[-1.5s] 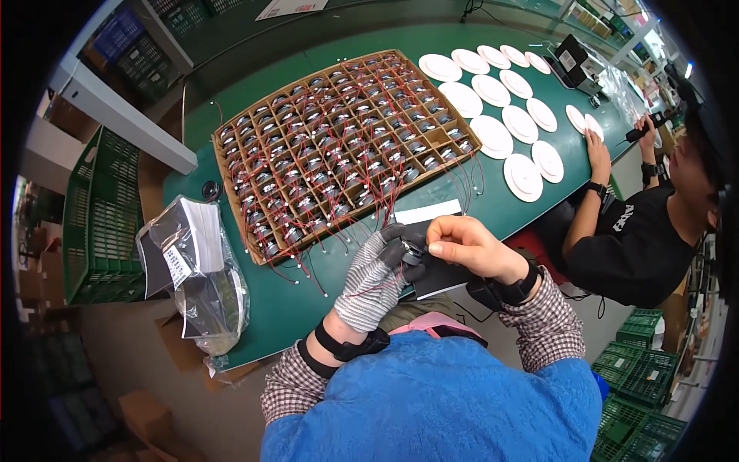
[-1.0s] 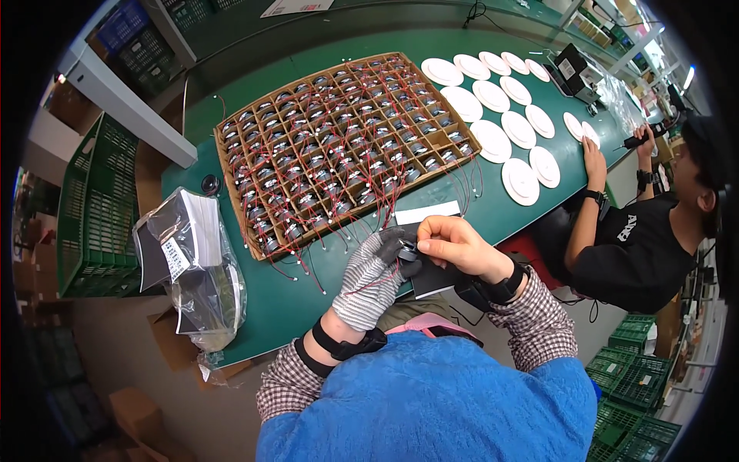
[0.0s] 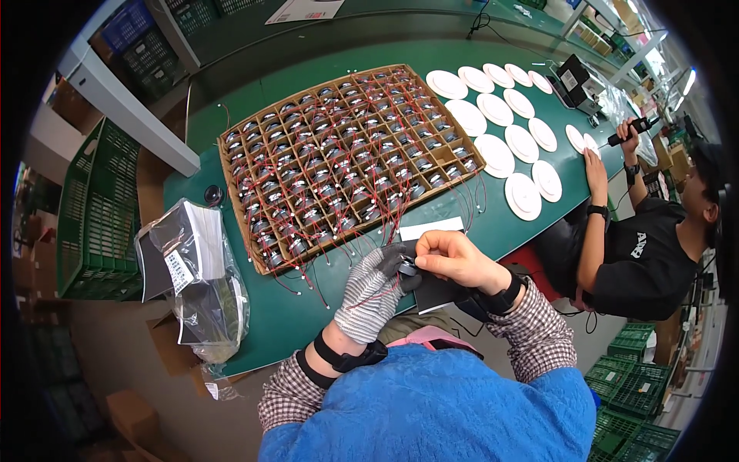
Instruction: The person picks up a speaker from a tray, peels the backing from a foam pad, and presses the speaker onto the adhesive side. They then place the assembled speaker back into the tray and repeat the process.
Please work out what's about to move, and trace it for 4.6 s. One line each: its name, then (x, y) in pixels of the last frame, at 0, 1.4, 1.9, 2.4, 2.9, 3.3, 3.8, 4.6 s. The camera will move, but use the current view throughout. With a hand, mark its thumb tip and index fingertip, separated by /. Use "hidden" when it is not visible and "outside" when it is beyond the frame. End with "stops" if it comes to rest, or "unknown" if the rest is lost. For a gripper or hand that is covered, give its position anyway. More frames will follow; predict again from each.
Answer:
small black speaker with wires: (408, 269) (392, 259) (383, 256) (391, 262) (394, 272) (395, 277) (399, 276) (378, 265)
thin black foam strip: (415, 262) (419, 254) (431, 264) (418, 248) (390, 252) (385, 261) (395, 262) (391, 271)
left hand: (413, 273)/(408, 250) (394, 265)/(386, 241) (376, 261)/(377, 243) (376, 267)/(385, 243) (386, 282)/(396, 252) (381, 279)/(399, 256) (386, 279)/(387, 243) (393, 277)/(360, 243)
right hand: (418, 261)/(424, 265) (439, 260)/(450, 258) (464, 270)/(471, 270) (434, 238)/(439, 239) (393, 245)/(395, 243) (387, 255)/(388, 251) (414, 262)/(400, 257) (400, 277)/(409, 281)

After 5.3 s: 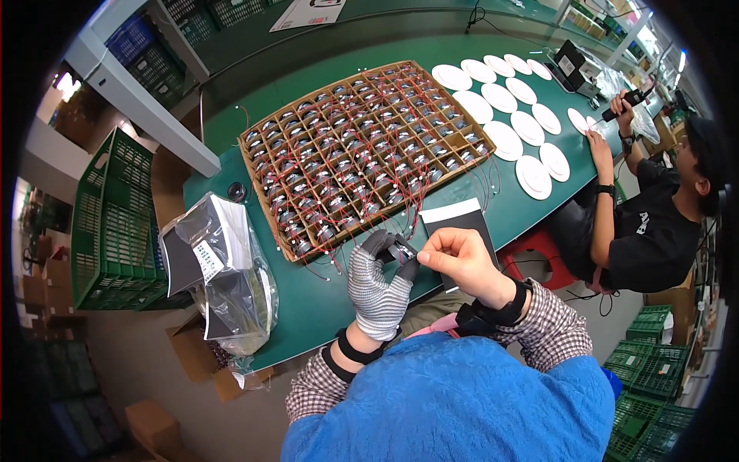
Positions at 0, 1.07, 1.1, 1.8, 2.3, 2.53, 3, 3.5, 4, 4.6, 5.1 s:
small black speaker with wires: (401, 251) (413, 248) (413, 248) (437, 243) (471, 174) (461, 138) (456, 141) stops
small black speaker with wires: (440, 149) (440, 149) (440, 149) (440, 149) (440, 149) (440, 149) (440, 149) (434, 143) (419, 246) (436, 261) (437, 259)
left hand: (414, 262)/(384, 235) (425, 247)/(409, 219) (424, 246)/(408, 219) (435, 238)/(419, 210) (431, 230)/(424, 212) (430, 234)/(425, 219) (428, 235)/(427, 224) (422, 240)/(423, 232) (429, 247)/(428, 232) (435, 268)/(440, 246) (436, 262)/(442, 242)
right hand: (420, 257)/(424, 261) (429, 236)/(409, 217) (423, 241)/(405, 221) (447, 240)/(434, 215) (477, 182)/(471, 165) (474, 141)/(465, 126) (448, 132)/(447, 126) (441, 133)/(444, 137) (435, 253)/(429, 247) (436, 223)/(435, 216) (435, 225)/(436, 218)

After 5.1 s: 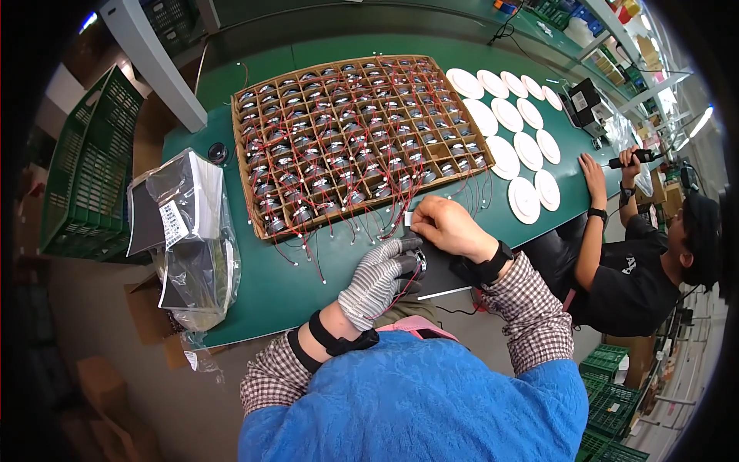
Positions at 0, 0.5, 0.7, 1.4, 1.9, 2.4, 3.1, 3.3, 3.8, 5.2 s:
small black speaker with wires: (415, 263) (412, 258) (408, 253) (406, 250) (399, 252) (396, 252) (372, 236) (368, 236) (382, 241) (381, 259)
thin black foam strip: hidden (462, 217) (507, 192) (414, 242) (407, 244) (408, 243) (410, 228) (411, 245) (410, 234) (388, 240)
left hand: (412, 265)/(422, 247) (410, 259)/(416, 245) (402, 249)/(410, 235) (391, 238)/(405, 232) (387, 237)/(400, 234) (397, 245)/(396, 229) (372, 237)/(358, 214) (364, 233)/(361, 216) (360, 235)/(374, 223) (358, 247)/(387, 228)
right hand: (417, 227)/(420, 220) (483, 192)/(477, 197) (532, 182)/(521, 188) (420, 244)/(423, 247) (412, 242)/(417, 245) (418, 243)/(421, 245) (435, 248)/(447, 248) (451, 260)/(457, 259) (436, 231)/(443, 235) (391, 246)/(381, 234)

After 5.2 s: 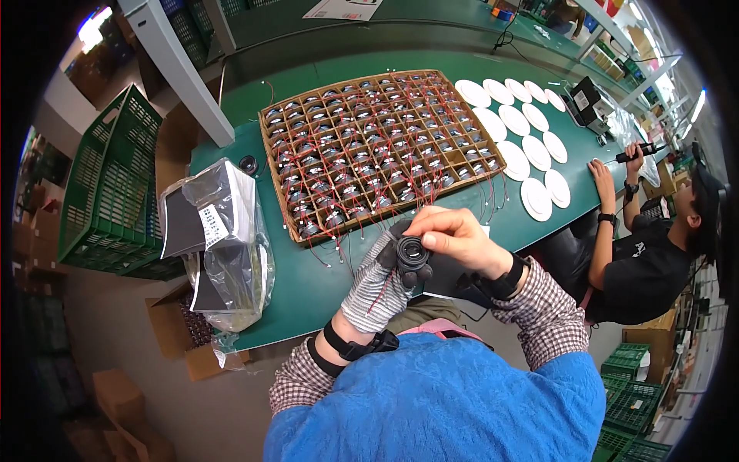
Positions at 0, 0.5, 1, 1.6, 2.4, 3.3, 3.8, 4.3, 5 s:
small black speaker with wires: (412, 251) (414, 247) (416, 248) (463, 178) (438, 146) hidden hidden hidden (457, 159)
small black speaker with wires: (448, 146) (448, 146) (448, 146) (448, 146) hidden (463, 125) (471, 121) (411, 205) (416, 262)
left hand: (389, 245)/(413, 229) (406, 246)/(409, 230) (417, 235)/(407, 218) (439, 237)/(423, 214) (439, 237)/(435, 228) (190, 353)/(190, 353) (182, 359)/(183, 351) (296, 303)/(320, 293) (426, 276)/(420, 263)
right hand: (419, 242)/(409, 233) (408, 250)/(399, 232) (425, 222)/(406, 205) (475, 191)/(469, 169) (440, 136)/(450, 136) (474, 102)/(471, 106) (483, 96)/(479, 101) (420, 166)/(426, 172) (424, 276)/(418, 265)

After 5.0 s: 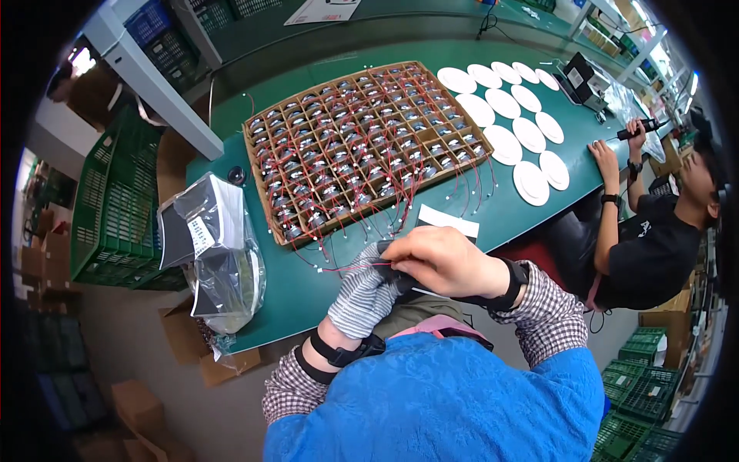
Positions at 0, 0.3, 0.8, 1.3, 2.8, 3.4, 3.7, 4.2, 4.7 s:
small black speaker with wires: (394, 261) (393, 250) (417, 258) (415, 257) (407, 259) (401, 258) (397, 257) (372, 244) (362, 246)
left hand: (410, 274)/(404, 260) (381, 247)/(384, 243) (418, 251)/(412, 245) (415, 249)/(412, 244) (403, 252)/(404, 238) (397, 253)/(405, 244) (395, 249)/(399, 237) (380, 248)/(368, 229) (357, 244)/(354, 229)
right hand: (402, 274)/(395, 264) (437, 259)/(433, 243) (433, 235)/(434, 226) (420, 229)/(421, 225) (420, 248)/(426, 250) (410, 250)/(417, 251) (410, 249)/(417, 252) (445, 238)/(460, 235) (443, 251)/(455, 248)

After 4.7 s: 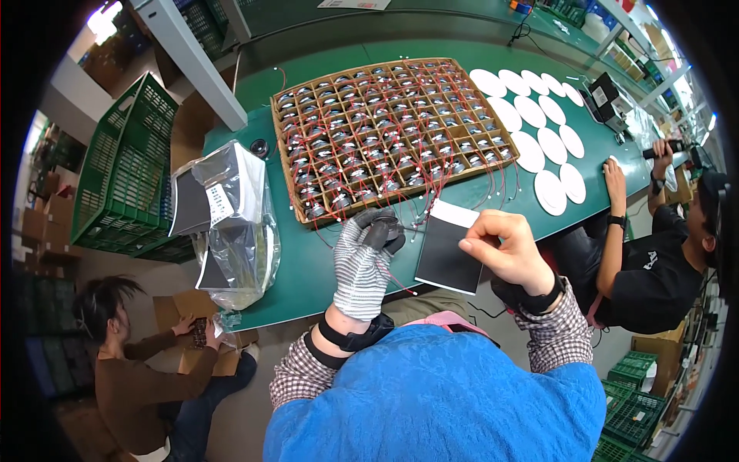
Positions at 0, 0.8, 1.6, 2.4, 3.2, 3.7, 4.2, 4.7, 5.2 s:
small black speaker with wires: (387, 230) (406, 232) (404, 241) (416, 244) (457, 198) (461, 133) (458, 131) hidden hidden
thin black foam strip: (430, 234) (424, 218) (407, 226) hidden hidden hidden hidden hidden hidden
left hand: (382, 227)/(379, 212) (382, 228)/(401, 215) (383, 235)/(410, 225) (411, 236)/(414, 223) (439, 218)/(428, 197) (435, 221)/(432, 209) (436, 225)/(435, 216) (436, 230)/(436, 220) (436, 227)/(446, 224)
right hand: (467, 244)/(479, 243) (430, 206)/(435, 206) (412, 231)/(408, 221) (412, 237)/(399, 208) (470, 203)/(462, 180) (474, 135)/(464, 122) (470, 123)/(480, 125) (463, 122)/(469, 122) (485, 158)/(479, 163)

